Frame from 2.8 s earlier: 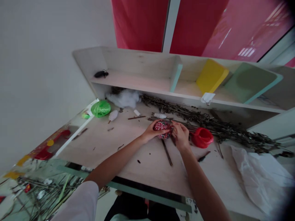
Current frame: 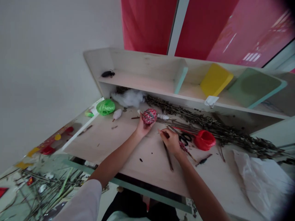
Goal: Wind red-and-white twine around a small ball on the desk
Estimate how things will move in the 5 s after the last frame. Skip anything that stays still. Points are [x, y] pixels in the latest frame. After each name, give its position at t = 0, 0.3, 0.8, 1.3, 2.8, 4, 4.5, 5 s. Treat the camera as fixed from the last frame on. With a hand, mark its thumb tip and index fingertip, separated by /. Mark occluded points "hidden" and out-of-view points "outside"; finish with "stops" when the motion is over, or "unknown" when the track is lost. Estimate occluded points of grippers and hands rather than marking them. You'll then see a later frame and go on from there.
red-and-white twine ball: [149, 117] [157, 120] [161, 127] [163, 129] [163, 134] [159, 132] stops
left hand: [143, 110]/[152, 112] [152, 113]/[157, 117] [162, 121]/[159, 120] [167, 128]/[164, 122] [167, 128]/[167, 125] [161, 125]/[163, 126] [160, 125]/[163, 125] [158, 122]/[162, 124]
right hand: [160, 132]/[160, 135] [156, 135]/[157, 138] [167, 127]/[168, 132] [173, 125]/[171, 125] [177, 124]/[177, 124] [172, 124]/[171, 127] stops

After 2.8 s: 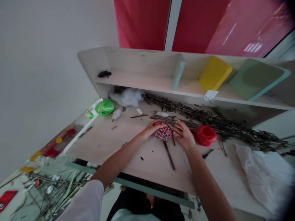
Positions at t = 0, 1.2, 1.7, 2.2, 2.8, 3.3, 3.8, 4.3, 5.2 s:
red-and-white twine ball: [163, 132] [159, 130] [159, 130] [160, 130] [159, 121] [155, 118] [146, 114] [153, 117] [160, 125]
left hand: [166, 126]/[167, 123] [160, 123]/[163, 124] [159, 123]/[163, 123] [158, 120]/[161, 121] [152, 113]/[162, 116] [146, 112]/[156, 113] [137, 108]/[148, 110] [148, 111]/[150, 111] [165, 126]/[161, 117]
right hand: [177, 121]/[176, 121] [172, 121]/[171, 125] [170, 122]/[170, 126] [169, 121]/[169, 126] [169, 123]/[169, 126] [163, 127]/[164, 130] [161, 128]/[161, 132] [155, 134]/[154, 137] [170, 123]/[168, 124]

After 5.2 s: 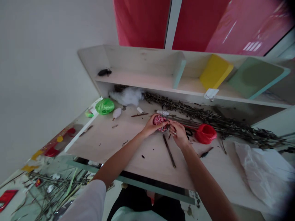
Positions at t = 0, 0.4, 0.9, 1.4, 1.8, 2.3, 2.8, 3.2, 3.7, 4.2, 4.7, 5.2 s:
red-and-white twine ball: [161, 123] [162, 126] [164, 128] [160, 124] [154, 114] [157, 116] [159, 118] [159, 119] [161, 121] [163, 125] stops
left hand: [166, 124]/[161, 115] [167, 126]/[164, 118] [164, 123]/[166, 121] [156, 116]/[161, 116] [146, 108]/[159, 111] [149, 111]/[157, 111] [156, 113]/[158, 111] [159, 115]/[159, 113] [163, 120]/[162, 116] [164, 125]/[164, 117] stops
right hand: [171, 121]/[169, 122] [176, 120]/[174, 120] [175, 120]/[173, 120] [172, 121]/[172, 123] [168, 122]/[169, 126] [160, 128]/[162, 131] [161, 128]/[162, 131] [158, 130]/[159, 133] [162, 127]/[162, 131] [171, 121]/[170, 125] [175, 120]/[173, 124] [174, 120]/[172, 124]

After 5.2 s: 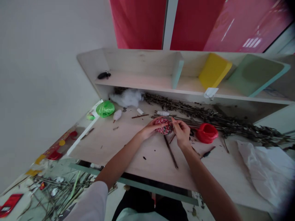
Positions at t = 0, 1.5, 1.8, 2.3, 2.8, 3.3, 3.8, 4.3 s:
red-and-white twine ball: [164, 126] [168, 131] [169, 135] [154, 115] [154, 116] [161, 122] stops
left hand: [165, 125]/[166, 117] [166, 130]/[169, 123] [165, 132]/[170, 124] [148, 110]/[158, 112] [148, 110]/[155, 111] [163, 118]/[160, 115] [166, 121]/[162, 116] [165, 121]/[162, 116]
right hand: [174, 120]/[172, 124] [174, 120]/[172, 122] [173, 120]/[172, 123] [167, 124]/[166, 126] [158, 131]/[160, 134] [169, 124]/[166, 125] [175, 121]/[175, 123] [173, 123]/[172, 124]

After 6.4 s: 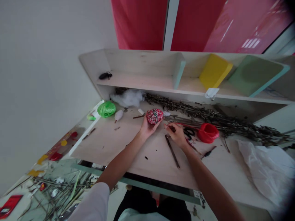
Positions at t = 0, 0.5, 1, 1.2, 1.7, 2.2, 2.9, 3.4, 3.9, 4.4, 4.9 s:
red-and-white twine ball: [155, 116] [152, 115] [149, 115] [148, 114] [148, 116] [154, 115] [159, 121] [166, 127] [166, 127] [162, 121] [160, 119]
left hand: [149, 110]/[159, 113] [146, 110]/[156, 111] [144, 112]/[155, 111] [141, 112]/[154, 111] [141, 112]/[155, 111] [147, 110]/[155, 111] [164, 121]/[158, 115] [169, 126]/[168, 120] [163, 121]/[166, 121] [155, 115]/[164, 116] [153, 113]/[161, 113]
right hand: [165, 126]/[166, 129] [164, 128]/[163, 130] [164, 127]/[163, 131] [168, 124]/[166, 128] [171, 121]/[169, 126] [165, 127]/[164, 131] [172, 122]/[173, 126] [179, 118]/[177, 121] [175, 121]/[174, 123] [172, 123]/[172, 125] [168, 126]/[168, 128]

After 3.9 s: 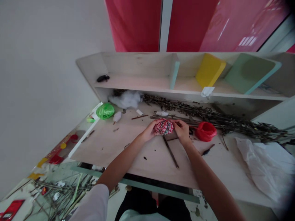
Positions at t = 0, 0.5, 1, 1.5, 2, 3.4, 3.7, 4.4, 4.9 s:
red-and-white twine ball: [164, 127] [160, 121] [158, 119] [158, 119] [158, 119] [165, 124] [162, 124] [162, 126] [161, 128]
left hand: [161, 121]/[164, 121] [153, 115]/[161, 116] [150, 113]/[159, 113] [150, 113]/[159, 114] [151, 113]/[160, 115] [170, 131]/[163, 115] [162, 121]/[158, 113] [162, 121]/[162, 117] [162, 122]/[163, 120]
right hand: [172, 120]/[172, 123] [169, 123]/[169, 124] [166, 126]/[166, 127] [161, 129]/[161, 130] [180, 118]/[174, 124] [175, 120]/[174, 118] [175, 120]/[175, 119] [169, 123]/[168, 125] [174, 119]/[175, 117]

